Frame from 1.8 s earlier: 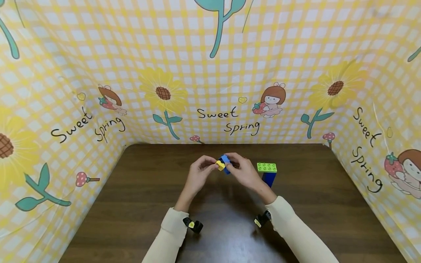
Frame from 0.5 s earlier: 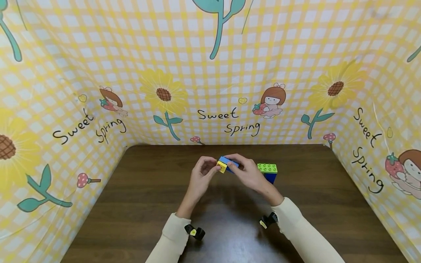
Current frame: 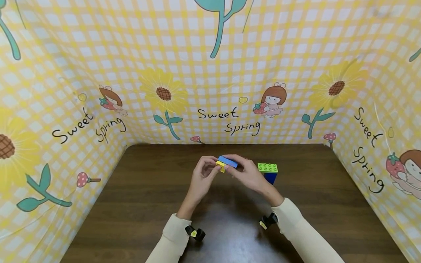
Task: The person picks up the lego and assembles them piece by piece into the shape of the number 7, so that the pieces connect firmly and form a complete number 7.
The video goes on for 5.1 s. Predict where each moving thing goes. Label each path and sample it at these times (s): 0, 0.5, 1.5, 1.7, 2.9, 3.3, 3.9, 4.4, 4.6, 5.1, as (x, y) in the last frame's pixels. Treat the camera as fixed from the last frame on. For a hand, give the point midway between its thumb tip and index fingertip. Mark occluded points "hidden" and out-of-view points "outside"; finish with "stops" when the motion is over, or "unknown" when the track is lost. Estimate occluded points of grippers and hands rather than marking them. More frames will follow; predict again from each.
left hand: (211, 165) (213, 163) (218, 164) (218, 165) (215, 165) (214, 164) (213, 161) (221, 164) (222, 163) (224, 166)
right hand: (216, 162) (216, 165) (221, 167) (221, 167) (217, 169) (215, 169) (222, 163) (223, 163) (224, 163) (230, 164)

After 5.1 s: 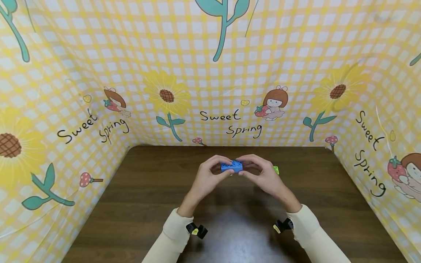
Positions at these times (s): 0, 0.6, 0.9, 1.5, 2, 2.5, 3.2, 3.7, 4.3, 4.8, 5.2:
dark blue lego stack with lime green top plate: (276, 170) (276, 170) (276, 170) (270, 178) (268, 178) (258, 180) (247, 182) (242, 182) stops
right hand: (231, 165) (252, 164) (260, 165) (262, 169) (261, 171) (250, 172) (238, 174) (234, 174) stops

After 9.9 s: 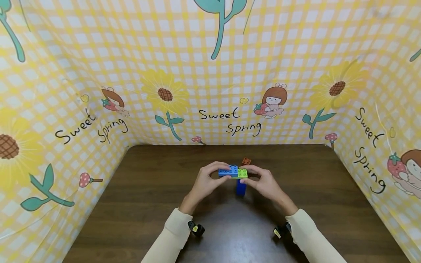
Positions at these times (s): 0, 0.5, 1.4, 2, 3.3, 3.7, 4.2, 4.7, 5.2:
right hand: (232, 173) (241, 163) (240, 159) (239, 167) (240, 169) (241, 168) stops

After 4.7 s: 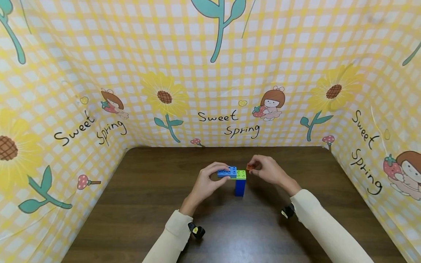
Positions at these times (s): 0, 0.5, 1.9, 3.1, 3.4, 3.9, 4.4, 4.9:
small orange lego brick: (250, 167) (250, 166) (243, 169) stops
right hand: (241, 168) (240, 167) (235, 170) stops

